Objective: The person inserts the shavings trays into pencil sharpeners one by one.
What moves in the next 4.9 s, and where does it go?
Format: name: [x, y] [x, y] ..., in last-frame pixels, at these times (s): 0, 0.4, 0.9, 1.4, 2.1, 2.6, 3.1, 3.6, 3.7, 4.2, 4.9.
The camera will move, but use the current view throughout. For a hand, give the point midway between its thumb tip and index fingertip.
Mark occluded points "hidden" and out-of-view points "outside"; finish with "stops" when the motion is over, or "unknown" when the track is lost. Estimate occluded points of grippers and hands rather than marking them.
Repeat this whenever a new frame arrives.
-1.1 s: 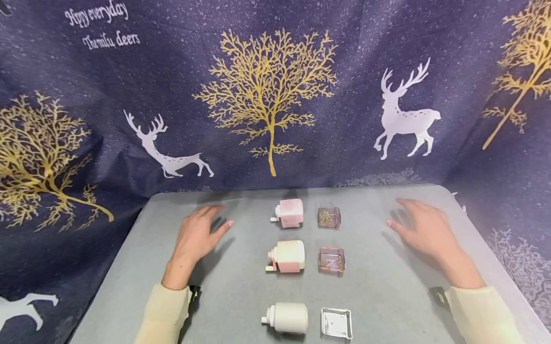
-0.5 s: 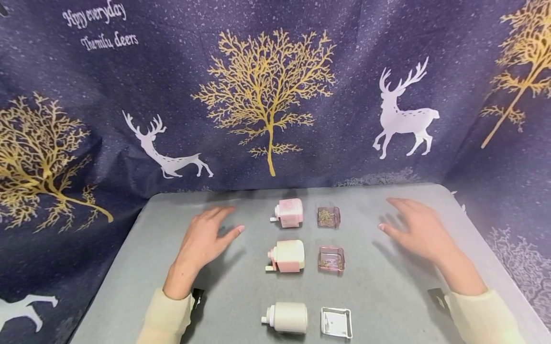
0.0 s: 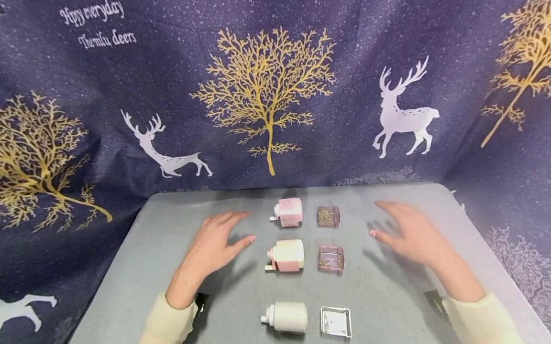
clear shavings tray: [336, 321] [336, 321] [336, 321] [336, 321] [336, 321] [336, 321] [335, 320] [330, 318] [328, 316] [323, 316] [317, 319]
left hand: [250, 226] [261, 237] [276, 263] [292, 295] [295, 320] [291, 325] stops
right hand: [373, 217] [363, 227] [347, 249] [341, 272] [341, 317] [344, 326] [344, 327] [339, 326] [337, 324] [331, 326] [325, 329]

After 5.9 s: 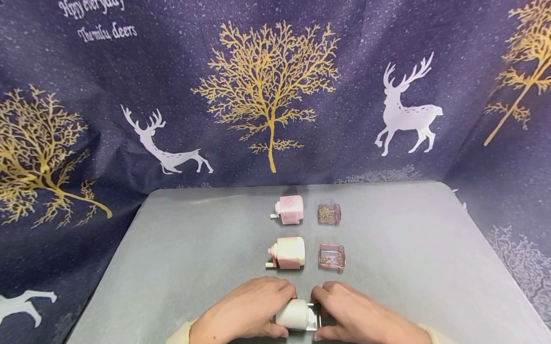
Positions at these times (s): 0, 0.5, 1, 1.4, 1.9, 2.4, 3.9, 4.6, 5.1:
left hand: [288, 321] [288, 322] [289, 322] [288, 322] [287, 322] [287, 322] [288, 322] [299, 308] [296, 276]
right hand: [315, 325] [314, 322] [311, 324] [307, 324] [305, 324] [304, 324] [302, 326] [304, 311] [310, 296]

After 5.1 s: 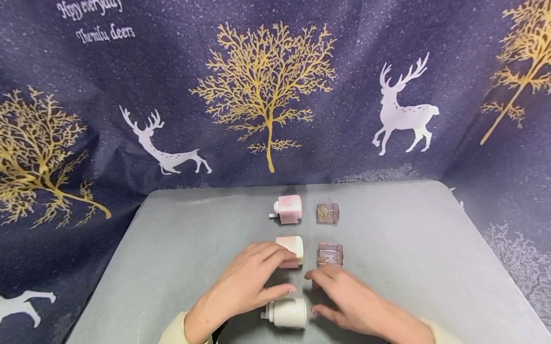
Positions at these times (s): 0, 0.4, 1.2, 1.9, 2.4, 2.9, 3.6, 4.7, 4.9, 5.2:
pink translucent shavings tray: [330, 254] [330, 254] [330, 254] [330, 255] [324, 258] [319, 259] [317, 259] [311, 257] stops
left hand: [294, 275] [288, 258] [283, 251] stops
right hand: [308, 294] [312, 282] [328, 256] [336, 260] [330, 261] [327, 262] [324, 262] [318, 261] stops

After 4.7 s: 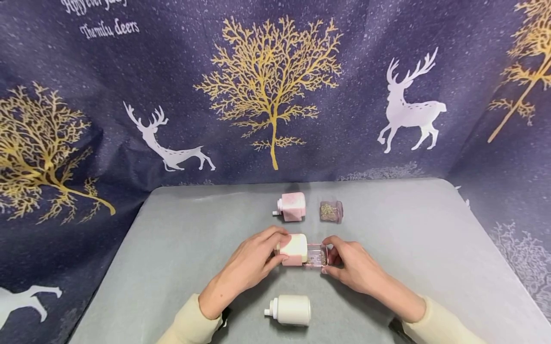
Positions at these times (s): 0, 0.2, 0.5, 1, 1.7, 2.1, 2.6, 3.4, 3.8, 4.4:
right hand: [323, 259] [322, 258] [320, 257] [315, 257] [310, 256] [309, 256] [307, 256] [303, 256] stops

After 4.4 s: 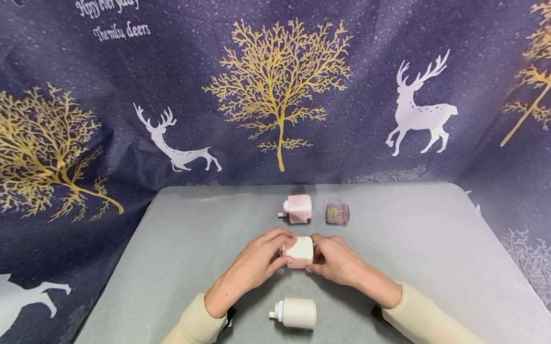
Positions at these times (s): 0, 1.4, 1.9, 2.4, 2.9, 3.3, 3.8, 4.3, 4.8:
left hand: [294, 253] [295, 253] [294, 252] [289, 239] [284, 221] [287, 211] [287, 204] stops
right hand: [307, 262] [313, 250] [323, 234] [328, 226] [337, 216] [343, 210] [344, 208] [344, 212] [345, 214]

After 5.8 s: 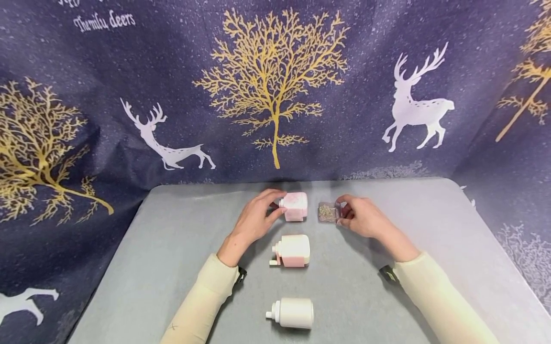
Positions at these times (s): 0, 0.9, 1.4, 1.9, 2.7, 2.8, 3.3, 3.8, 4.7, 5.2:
purple translucent tray with shavings: [329, 212] [320, 213] [316, 214] [313, 214] [310, 214] [310, 214] [309, 213] [308, 212] hidden hidden
right hand: [337, 213] [330, 214] [325, 214] [321, 214] [314, 213] [314, 213] [312, 214] [308, 213] stops

